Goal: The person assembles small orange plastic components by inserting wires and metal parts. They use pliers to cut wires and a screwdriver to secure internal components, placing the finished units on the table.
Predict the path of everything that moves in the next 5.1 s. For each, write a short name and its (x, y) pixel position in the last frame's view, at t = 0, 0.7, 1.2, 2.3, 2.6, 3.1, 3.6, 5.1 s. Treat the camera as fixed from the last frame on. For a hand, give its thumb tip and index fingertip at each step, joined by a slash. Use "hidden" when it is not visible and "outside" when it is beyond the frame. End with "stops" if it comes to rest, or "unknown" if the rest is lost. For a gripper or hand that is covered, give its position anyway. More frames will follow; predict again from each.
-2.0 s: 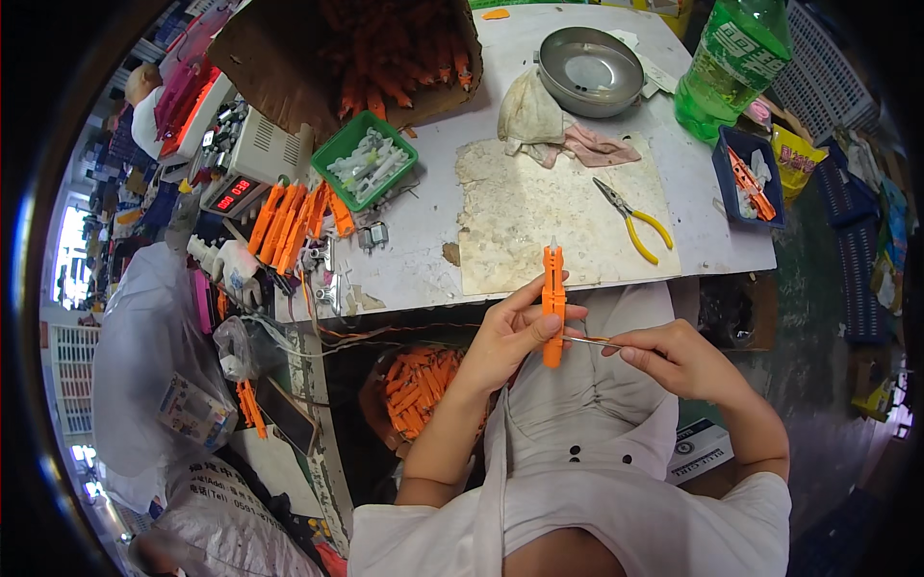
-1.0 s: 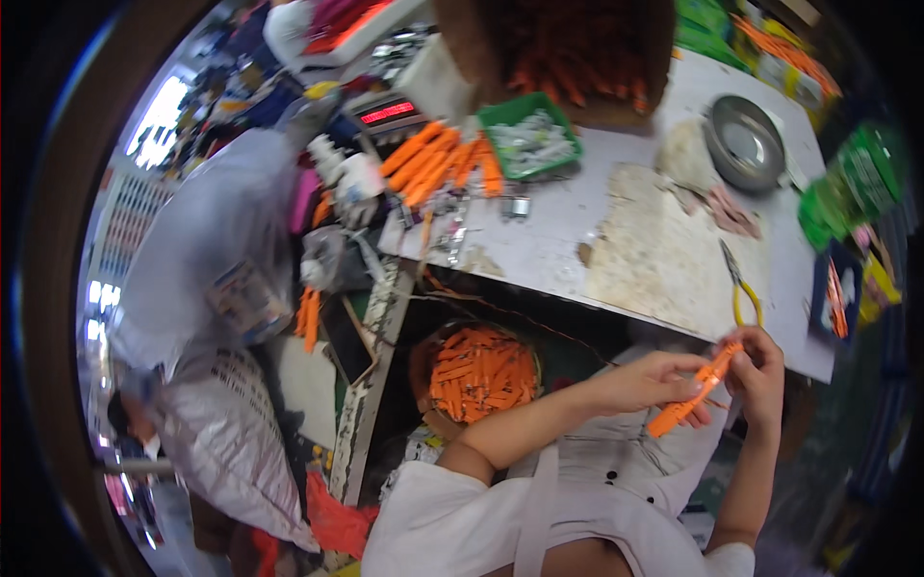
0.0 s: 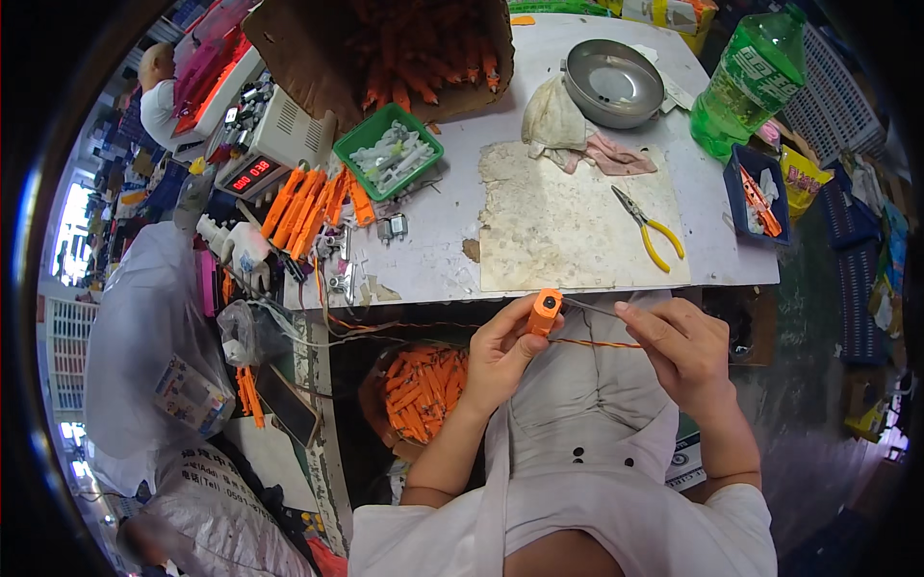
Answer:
orange casing base half: (543, 314) (554, 309) (565, 315) (553, 317) (557, 322) (550, 316) (560, 330) (570, 296)
orange casing cover half: (543, 314) (554, 309) (565, 315) (553, 316) (557, 321) (550, 316) (560, 330) (570, 296)
blue-handled screwdriver: (612, 313) (624, 322) (629, 328) (617, 335) (616, 339) (612, 341) (615, 342) (619, 339)
left hand: (544, 341)/(545, 296) (553, 328)/(550, 284) (563, 334)/(557, 291) (548, 337)/(545, 297) (553, 338)/(554, 299) (555, 331)/(553, 297) (567, 346)/(561, 296) (581, 305)/(572, 270)
right hand: (636, 333)/(624, 305) (639, 343)/(633, 313) (642, 342)/(635, 321) (631, 354)/(624, 327) (631, 352)/(623, 333) (626, 357)/(616, 340) (632, 341)/(613, 346) (648, 367)/(631, 341)

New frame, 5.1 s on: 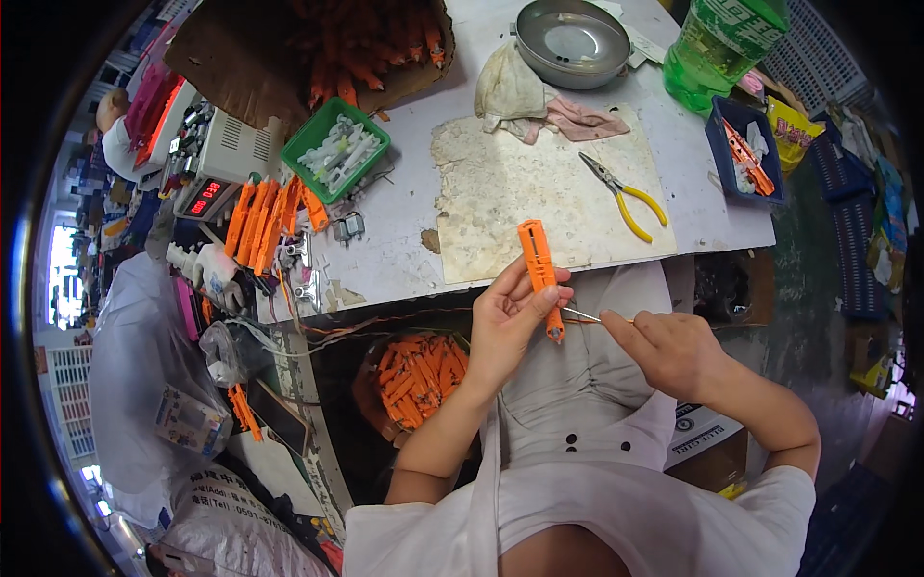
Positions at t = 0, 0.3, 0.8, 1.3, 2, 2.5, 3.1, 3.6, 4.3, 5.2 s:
orange casing base half: (543, 278) (544, 274) (553, 285) (517, 256) stops
orange casing cover half: (543, 278) (544, 274) (553, 285) (517, 256) (520, 233) (525, 232) (534, 168) (541, 161) stops
blue-handled screwdriver: (602, 320) (609, 322) (612, 325) (656, 201) (645, 175) stops
grey plastic shaft piece: hidden hidden hidden hidden hidden hidden (551, 235) (534, 243) (519, 205) hidden
left hand: (554, 288)/(544, 249) (553, 282)/(547, 245) (562, 298)/(555, 260) (516, 260)/(520, 230) (468, 258)/(422, 223) (488, 251)/(472, 202) (484, 271)/(471, 231) (493, 264)/(487, 237) (496, 225)/(489, 217) (340, 144)/(332, 133)
right hand: (635, 348)/(614, 323) (627, 333)/(611, 320) (629, 338)/(615, 333) (664, 218)/(658, 189) (548, 252)/(542, 224) (558, 242)/(552, 227) (566, 180)/(563, 166) (537, 255)/(532, 231) (524, 213)/(520, 194) (528, 186)/(525, 171)

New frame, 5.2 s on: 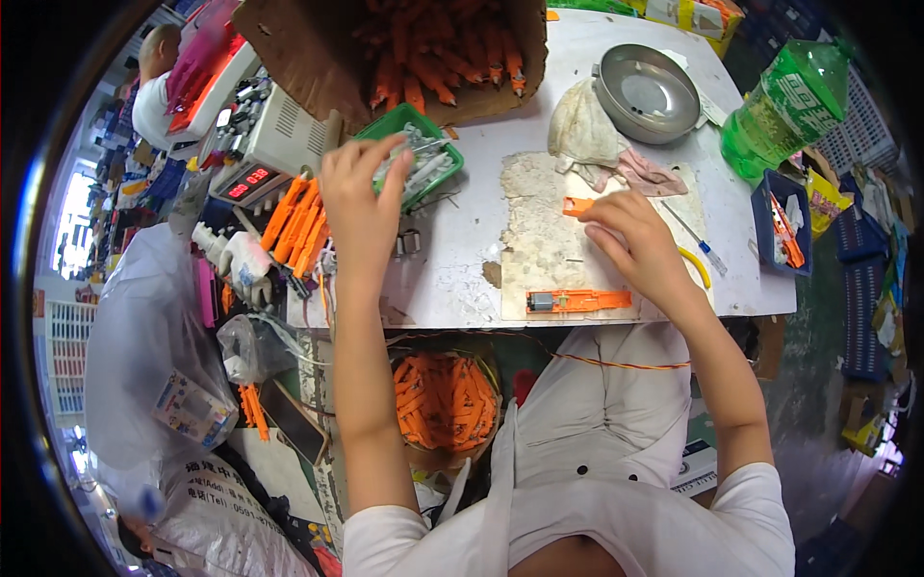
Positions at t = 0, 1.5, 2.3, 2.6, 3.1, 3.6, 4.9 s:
orange casing base half: (579, 301) (579, 301) (568, 295) (572, 294) (573, 291) (568, 293) (221, 391)
small metal motor: (541, 301) (541, 301) (541, 301) (541, 301) (538, 292) hidden (383, 277)
left hand: (407, 158)/(399, 144) (555, 301)/(552, 294) (378, 117)/(368, 116) (439, 161)/(425, 147) (538, 301)/(526, 276) (444, 294)/(419, 267) (228, 413)/(222, 409)
right hand: (590, 236)/(589, 220) (569, 280)/(575, 242) (577, 309)/(580, 281) (581, 307)/(584, 282) (581, 309)/(583, 280) (585, 307)/(586, 282) (601, 283)/(600, 267)

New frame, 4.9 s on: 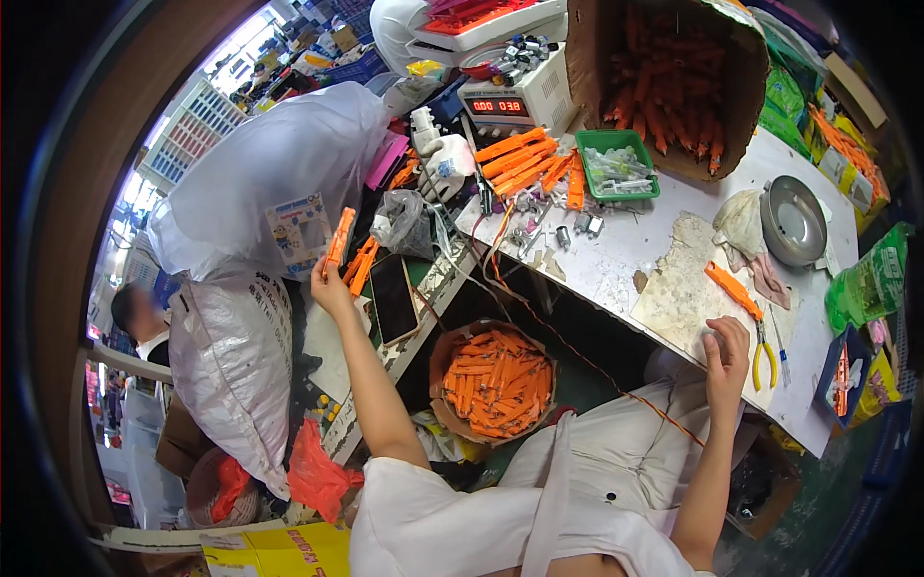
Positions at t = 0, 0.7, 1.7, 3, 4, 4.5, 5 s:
orange casing base half: (339, 241) (359, 264) stops
assembled orange casing: hidden hidden (691, 244) (666, 253) (719, 364) (725, 337) (726, 337)
twisted orange test lead: (657, 411) (657, 411) (657, 411) (669, 433) (663, 433) (669, 401) (677, 412)
left hand: (331, 261)/(326, 256) (637, 124)/(647, 108) (701, 256)/(699, 237) (678, 271)/(661, 218) (732, 391)/(732, 330) (743, 361)/(729, 300) (722, 362)/(722, 318)
right hand: (706, 338)/(711, 327) (717, 334)/(715, 332) (730, 298)/(737, 278) (731, 480)/(723, 476) (691, 429)/(718, 423) (695, 380)/(711, 383) (705, 379)/(719, 374)

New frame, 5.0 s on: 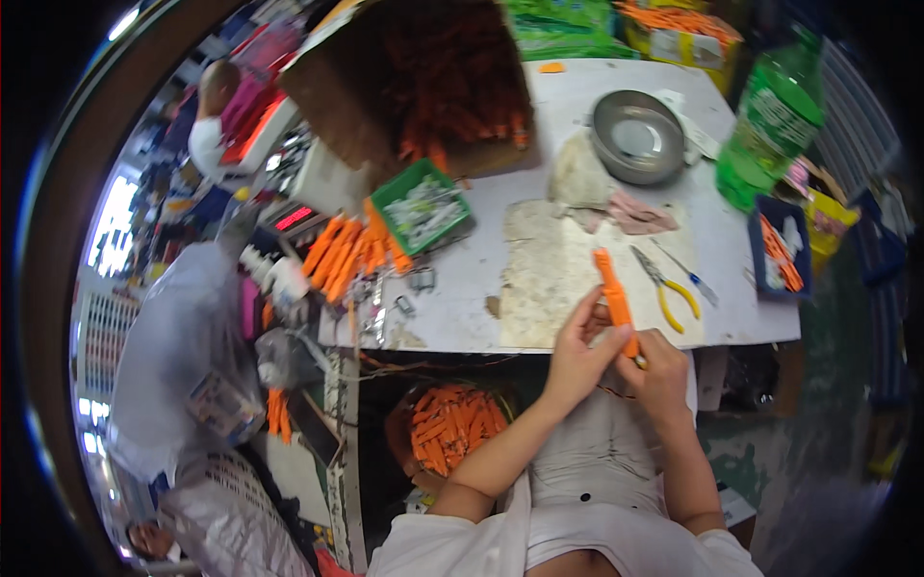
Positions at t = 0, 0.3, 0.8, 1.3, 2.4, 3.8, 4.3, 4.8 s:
blue-handled screwdriver: (687, 273) (687, 273) (687, 273) (689, 278) (651, 364) (602, 401) (585, 411) (599, 419)
assembled orange casing: (616, 303) (609, 307) (589, 359) (577, 369) (590, 378) (556, 392) (543, 370) (558, 387)
twisted orange test lead: (614, 391) (607, 406) (580, 401) stops
left hand: (624, 331)/(603, 286) (616, 335)/(605, 294) (586, 382)/(598, 346) (581, 390)/(582, 352) (590, 405)/(584, 348) (556, 413)/(562, 372) (545, 389)/(549, 349) (555, 408)/(558, 364)
right hand: (617, 354)/(630, 341) (625, 364)/(634, 342) (717, 342)/(725, 327) (690, 296)/(689, 286) (661, 371)/(653, 360) (618, 415)/(604, 395) (601, 426)/(591, 406) (611, 423)/(602, 430)

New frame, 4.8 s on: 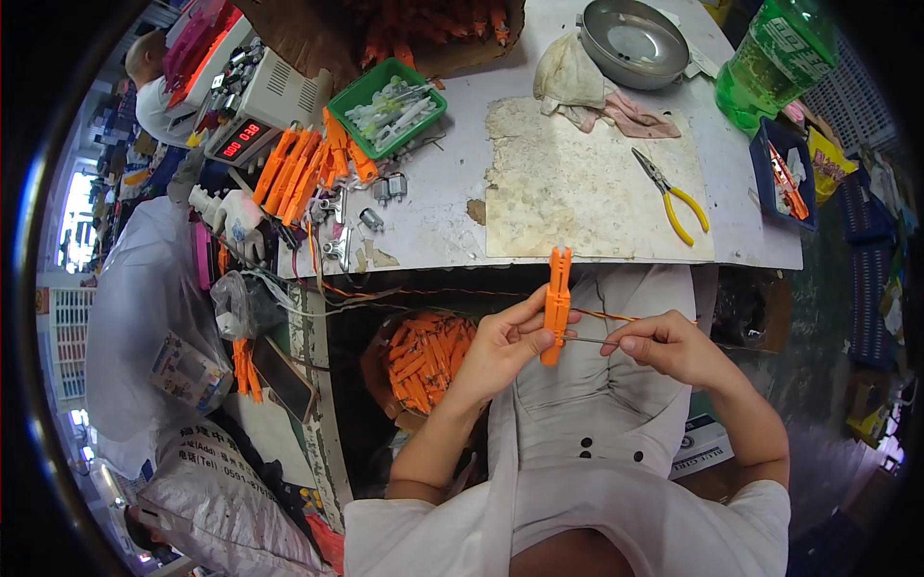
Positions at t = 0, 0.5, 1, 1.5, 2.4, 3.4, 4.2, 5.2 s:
blue-handled screwdriver: (606, 342) (667, 301) (623, 290) (598, 299) (617, 316) (605, 323) (584, 332) (547, 339)
assembled orange casing: (556, 306) (568, 319) (554, 315) (522, 294) (539, 304) (530, 303) (512, 302) (489, 315)
left hand: (555, 330)/(553, 280) (559, 335)/(576, 300) (572, 340)/(560, 274) (521, 319)/(532, 274) (527, 320)/(537, 283) (525, 322)/(527, 280) (513, 310)/(514, 279) (496, 345)/(486, 299)
right hand: (619, 347)/(608, 355) (644, 314)/(646, 276) (610, 308)/(595, 310) (622, 319)/(612, 291) (622, 335)/(617, 305) (615, 340)/(608, 313) (595, 349)/(582, 328) (562, 338)/(552, 328)

